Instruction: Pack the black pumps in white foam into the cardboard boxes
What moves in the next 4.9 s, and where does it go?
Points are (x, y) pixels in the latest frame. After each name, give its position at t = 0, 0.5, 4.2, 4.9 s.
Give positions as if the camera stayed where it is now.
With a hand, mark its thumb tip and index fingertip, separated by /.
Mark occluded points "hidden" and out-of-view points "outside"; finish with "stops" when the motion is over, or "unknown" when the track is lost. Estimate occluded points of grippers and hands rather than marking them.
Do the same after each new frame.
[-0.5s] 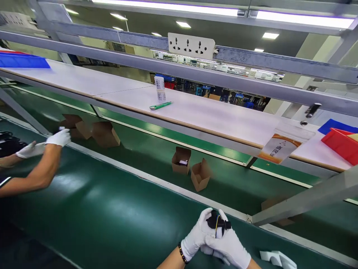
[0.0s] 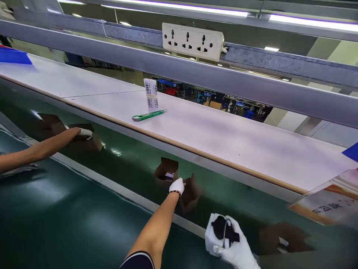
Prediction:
black pump with cable: (215, 228) (213, 197) (187, 201) (187, 201)
white foam wrap: (213, 241) (212, 202) (186, 205) (186, 205)
small open cardboard box: (189, 194) (213, 194) (186, 197) (186, 197)
small open cardboard box: (167, 173) (167, 173) (153, 168) (133, 175)
left hand: (190, 181)/(188, 178) (206, 200)/(204, 198) (153, 176)/(154, 171) outside

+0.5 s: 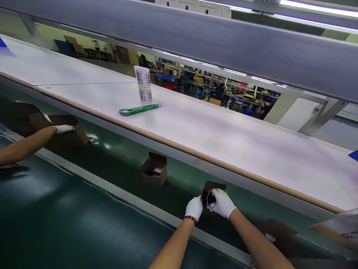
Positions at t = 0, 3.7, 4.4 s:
black pump with cable: (211, 199) (183, 204) (183, 204)
white foam wrap: (210, 205) (182, 208) (182, 208)
small open cardboard box: (211, 199) (182, 200) (182, 200)
small open cardboard box: (154, 170) (146, 168) (124, 176)
left hand: (203, 201)/(201, 199) (148, 175)/(149, 170) outside
right hand: (211, 208)/(210, 192) outside outside

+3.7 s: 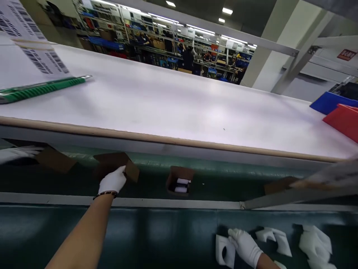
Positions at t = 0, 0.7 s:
small open cardboard box: (119, 167) (84, 187)
white foam square with hole: (225, 251) (220, 262)
left hand: (126, 174)/(126, 168) (220, 266)/(207, 244)
right hand: (231, 239)/(228, 234) outside/(220, 248)

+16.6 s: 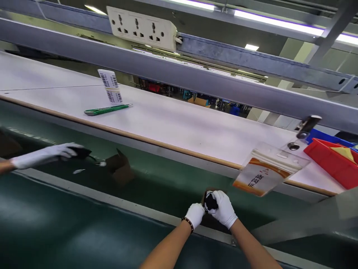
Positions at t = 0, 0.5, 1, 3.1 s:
black pump with cable: (211, 202) (198, 196) (188, 200) hidden
white foam wrap: (208, 206) (199, 203) hidden hidden
small open cardboard box: (210, 206) (193, 194) (178, 191) hidden
left hand: (203, 215)/(201, 211) (192, 210)/(191, 208) (182, 208)/(182, 207) outside
right hand: (212, 206)/(211, 196) (201, 210)/(201, 189) (188, 204)/(190, 199) outside

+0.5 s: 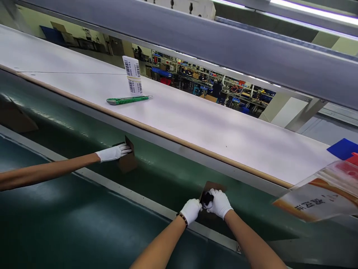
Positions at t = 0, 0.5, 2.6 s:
black pump with cable: (207, 199) (196, 200) hidden
small open cardboard box: (211, 200) (193, 194) hidden
left hand: (200, 212)/(199, 209) (190, 208)/(190, 207) outside
right hand: (209, 213)/(210, 191) (196, 205)/(198, 200) outside

